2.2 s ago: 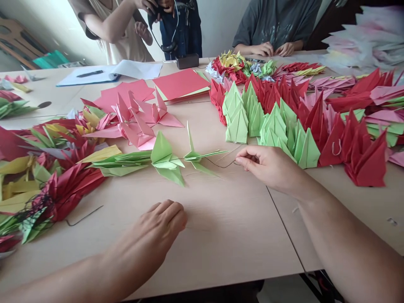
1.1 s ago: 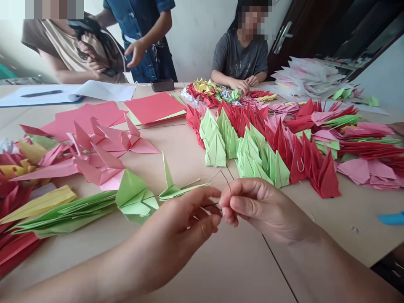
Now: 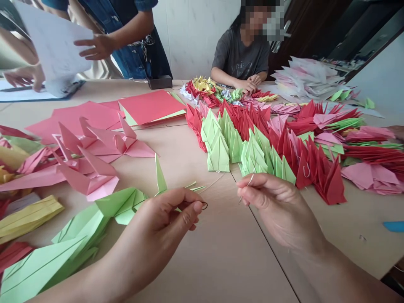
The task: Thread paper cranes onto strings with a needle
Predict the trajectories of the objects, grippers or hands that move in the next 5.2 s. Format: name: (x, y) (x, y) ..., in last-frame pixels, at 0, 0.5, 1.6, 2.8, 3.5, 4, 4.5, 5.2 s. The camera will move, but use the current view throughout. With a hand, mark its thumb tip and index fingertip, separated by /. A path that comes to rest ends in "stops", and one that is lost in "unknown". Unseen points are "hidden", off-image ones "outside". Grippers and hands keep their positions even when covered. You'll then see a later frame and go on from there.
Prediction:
thin wire needle: (247, 187) (227, 212) (242, 223) (242, 206) (248, 205) (231, 192) (238, 244) (230, 207)
black thread: (203, 205) (204, 225) (215, 221) (217, 224) (220, 223) (220, 224) (223, 231) (217, 220)
green paper crane: (163, 187) (168, 188) (168, 198) (168, 200) (169, 199) (170, 194) (168, 201) (171, 192)
string of green paper cranes: (76, 237) (82, 234) (85, 235) (90, 233) stops
left hand: (203, 203)/(202, 218) (211, 204)/(212, 219) (217, 226)/(214, 241) (221, 224)/(224, 238) (219, 225)/(225, 240) (219, 214)/(213, 231) (201, 236)/(215, 252) (201, 225)/(206, 236)
right hand: (239, 190)/(239, 187) (224, 213)/(222, 216) (228, 220)/(234, 233) (236, 206)/(236, 214) (211, 227)/(209, 228) (224, 223)/(227, 229) (226, 220)/(240, 226) (226, 221)/(237, 239)

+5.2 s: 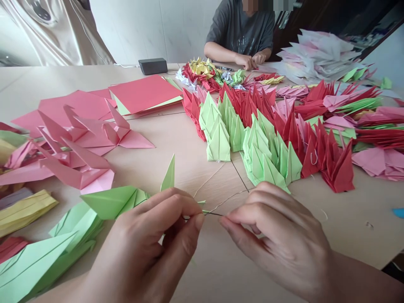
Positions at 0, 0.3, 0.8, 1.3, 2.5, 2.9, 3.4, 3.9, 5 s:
thin wire needle: (229, 199) (234, 204) (232, 193) (235, 212) (245, 228) (231, 211) (233, 210) (230, 205) (224, 215)
black thread: (214, 214) (211, 222) (206, 220) (221, 229) (199, 223) (203, 227) (203, 229) (209, 217) (221, 209)
green paper crane: (167, 183) (167, 183) (165, 182) (162, 187) (162, 193) (165, 196) (165, 193) (162, 192) (167, 194)
string of green paper cranes: (76, 230) (73, 230) (68, 234) (63, 238) (69, 235) (70, 235) (70, 235) (69, 234) (74, 235)
left hand: (197, 219)/(203, 231) (210, 213)/(204, 237) (205, 200)/(207, 223) (214, 212)/(212, 234) (227, 241)/(231, 200) (219, 233)/(228, 193) (213, 224)/(219, 181) (204, 221)/(217, 181) (196, 217)/(203, 220)
right hand: (225, 215)/(237, 234) (215, 228)/(224, 250) (203, 238)/(209, 249) (233, 218)/(227, 213) (221, 234)/(213, 234) (216, 226)/(213, 212) (207, 241)/(207, 230) (211, 227)/(215, 233) (233, 201)/(237, 211)

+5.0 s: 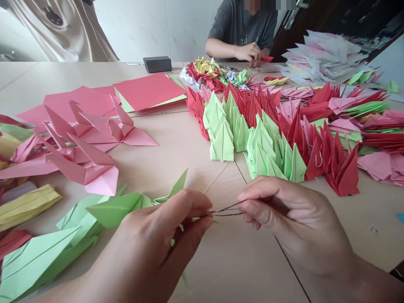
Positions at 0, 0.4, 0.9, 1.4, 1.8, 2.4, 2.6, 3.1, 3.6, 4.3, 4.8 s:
thin wire needle: (230, 215) (237, 227) (250, 246) (262, 273) (277, 274) (273, 257) (244, 224) (247, 241) (272, 262) (274, 264) (279, 257)
black thread: (227, 208) (236, 214) (236, 213) (232, 218) (229, 230) (225, 221) (222, 211) (234, 220) (226, 231) (229, 233) (229, 236)
green paper crane: (173, 192) (175, 191) (182, 194) (187, 192) (197, 198) (197, 203) (194, 208) (194, 195) (201, 201) (203, 202) (203, 196)
string of green paper cranes: (82, 229) (83, 228) (87, 227) (88, 227) (95, 230) (88, 232) (83, 233) (90, 234) (95, 236) (98, 235) (100, 235)
left hand: (202, 215)/(208, 218) (202, 216)/(208, 230) (206, 224)/(214, 241) (209, 227)/(216, 251) (224, 234)/(218, 260) (221, 235)/(212, 258) (214, 222)/(209, 243) (203, 221)/(216, 234) (220, 237)/(219, 267) (221, 237)/(221, 268) (215, 240)/(229, 266)
right hand: (240, 200)/(244, 211) (237, 206)/(241, 215) (237, 201)/(241, 210) (229, 200)/(238, 215) (222, 209)/(228, 222) (224, 199)/(231, 212) (230, 205)/(236, 216) (252, 214)/(248, 221) (222, 205)/(228, 221) (227, 205)/(230, 219) (222, 213)/(226, 223)

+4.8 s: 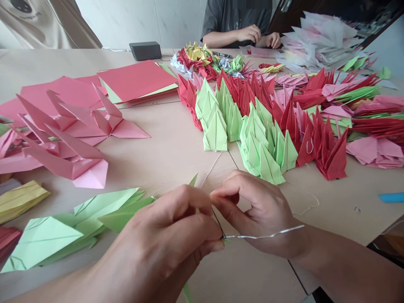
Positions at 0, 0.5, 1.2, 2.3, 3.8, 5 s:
thin wire needle: (264, 237) (255, 215) (244, 198) (244, 196) (246, 207) (253, 183)
black thread: (218, 221) (212, 195) (212, 225) (218, 222) (219, 227) (214, 211)
green paper crane: (192, 183) (183, 215) (180, 230) (181, 217) (188, 189) (189, 200)
left hand: (204, 224)/(217, 247) (215, 230)/(214, 243) (221, 230)/(212, 232) (206, 218)/(213, 227) (217, 226)/(207, 243) (194, 225)/(212, 241)
right hand: (211, 199)/(216, 208) (224, 200)/(217, 198) (236, 205)/(234, 215) (238, 201)/(233, 209) (223, 224)/(223, 232) (240, 188)/(238, 197)

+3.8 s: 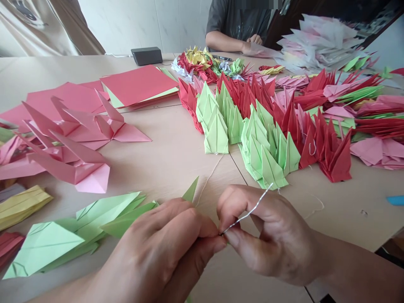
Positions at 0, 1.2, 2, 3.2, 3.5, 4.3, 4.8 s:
thin wire needle: (249, 213) (255, 189) (264, 207) (242, 205) (237, 213) hidden hidden
black thread: (222, 233) (216, 217) (214, 230) (233, 225) (226, 217) (221, 215) (218, 217)
green paper crane: (189, 194) (191, 205) (199, 206) (203, 238) (208, 221) (202, 222) (196, 226)
string of green paper cranes: (83, 231) (79, 232) (99, 229) (122, 243) (118, 240) (141, 230) (125, 244)
left hand: (220, 233)/(209, 250) (196, 232)/(215, 249) (206, 223)/(221, 232) (73, 268)/(76, 230) (66, 272)/(63, 233) (137, 301)/(134, 230) outside/(174, 231)
right hand: (226, 230)/(226, 239) (242, 194)/(240, 203) (250, 219)/(252, 223) (228, 214)/(226, 195) (231, 217)/(241, 224) (226, 214)/(232, 223) (225, 214)/(230, 226)

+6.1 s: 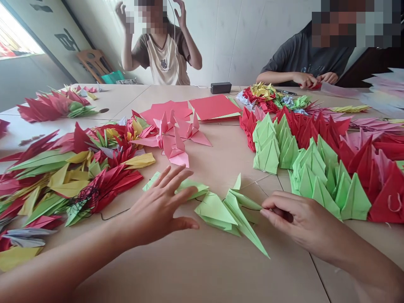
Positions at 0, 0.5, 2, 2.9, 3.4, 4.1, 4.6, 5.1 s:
thin wire needle: hidden hidden hidden (256, 174) (250, 114) (282, 119) hidden hidden
black thread: (255, 210) (254, 208) (253, 209) (243, 179) (217, 129) (242, 138) hidden hidden
green paper crane: (238, 210) (238, 209) (237, 208) (226, 190) (200, 145) (202, 154) (198, 139) (201, 142)
string of green paper cranes: (197, 200) (185, 193) (190, 200) (192, 203) (161, 175) (168, 179) (174, 177) (181, 179)
left hand: (198, 227)/(197, 194) (231, 248)/(236, 199) (217, 250)/(212, 215) (223, 184)/(218, 183) (192, 149)/(193, 141) (197, 154)/(189, 150) (191, 144)/(187, 129) (201, 155)/(195, 150)
right hand: (263, 209)/(266, 221) (263, 209)/(266, 221) (261, 208)/(266, 220) (261, 172)/(258, 179) (269, 96)/(263, 98) (307, 93)/(321, 88) (199, 170)/(212, 130) (201, 162)/(205, 159)

